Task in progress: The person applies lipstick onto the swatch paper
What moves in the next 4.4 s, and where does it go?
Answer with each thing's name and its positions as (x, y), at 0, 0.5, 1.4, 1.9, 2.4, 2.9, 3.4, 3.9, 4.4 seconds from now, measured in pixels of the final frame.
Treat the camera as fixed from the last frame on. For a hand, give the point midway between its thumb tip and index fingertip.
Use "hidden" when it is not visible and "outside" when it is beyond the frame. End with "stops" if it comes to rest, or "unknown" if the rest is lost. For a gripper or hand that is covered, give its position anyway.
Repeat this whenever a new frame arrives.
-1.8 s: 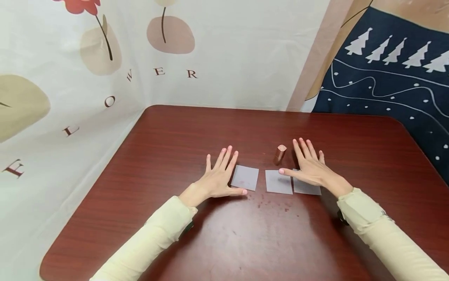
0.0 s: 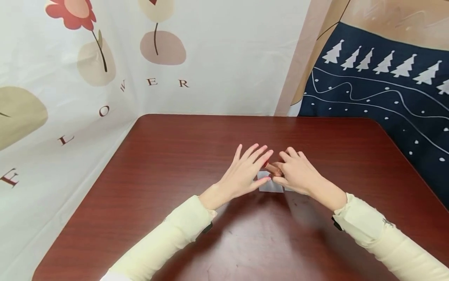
rose-gold lipstick tube: (277, 172) (278, 177) (306, 167) (295, 168) (296, 168) (295, 170) (293, 164) (280, 164) (273, 159)
rose-gold lipstick cap: (270, 167) (267, 176) (226, 163) (236, 158) (248, 155) stops
left hand: (265, 166) (263, 177) (225, 165) (232, 161) (240, 158) (241, 159) (246, 149) (273, 160) (265, 153)
right hand: (272, 176) (276, 182) (302, 178) (295, 176) (296, 176) (295, 177) (292, 173) (277, 171) (273, 162)

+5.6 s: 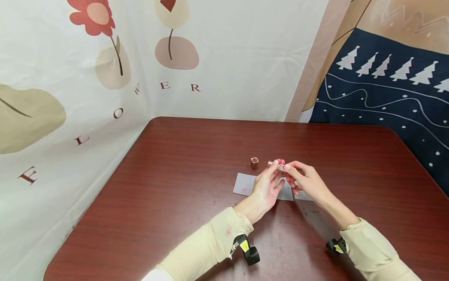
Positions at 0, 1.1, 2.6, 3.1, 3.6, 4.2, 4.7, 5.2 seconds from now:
rose-gold lipstick tube: (279, 166) (280, 166) (261, 171) (261, 171) (261, 169) (259, 170) stops
left hand: (274, 161) (275, 161) (240, 181) unknown
right hand: (279, 170) (278, 172) (251, 175) stops

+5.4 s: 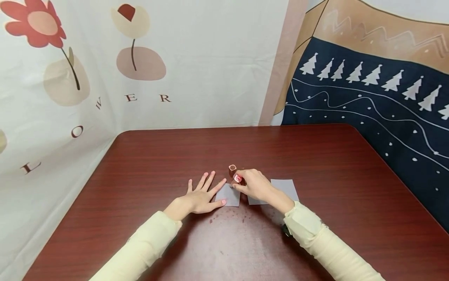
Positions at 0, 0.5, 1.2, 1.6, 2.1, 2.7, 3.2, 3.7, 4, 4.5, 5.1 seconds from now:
rose-gold lipstick tube: (236, 180) (240, 185) (240, 184) (241, 184) (240, 186) (241, 188) (241, 190) (240, 191) (240, 191) stops
right hand: (228, 185) (231, 187) (231, 187) (231, 188) (231, 190) (231, 191) (230, 192) (230, 194) stops

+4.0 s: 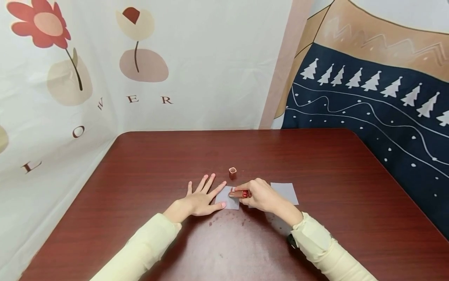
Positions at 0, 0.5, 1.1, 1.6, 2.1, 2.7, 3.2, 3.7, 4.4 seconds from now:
rose-gold lipstick tube: (240, 194) (240, 195) (239, 197) (240, 197) (240, 199) (239, 201) (239, 202) stops
right hand: (230, 197) (230, 198) (231, 199) (232, 200) (232, 202) (232, 204) (231, 205) stops

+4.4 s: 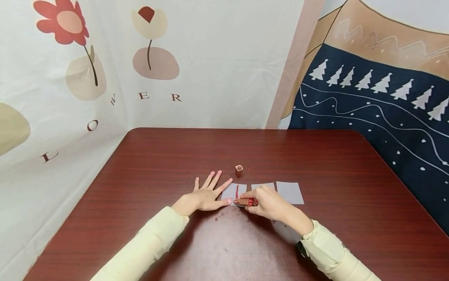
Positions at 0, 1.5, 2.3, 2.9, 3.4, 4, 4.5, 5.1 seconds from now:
rose-gold lipstick tube: (246, 201) (246, 204) (245, 205) (269, 186) (283, 182) (285, 181) (280, 182) (278, 183)
left hand: (225, 190) (226, 189) (225, 190) (225, 188) (229, 190) (259, 190) stops
right hand: (237, 204) (238, 206) (238, 208) (260, 193) (275, 184) (276, 183) (271, 184) (270, 184)

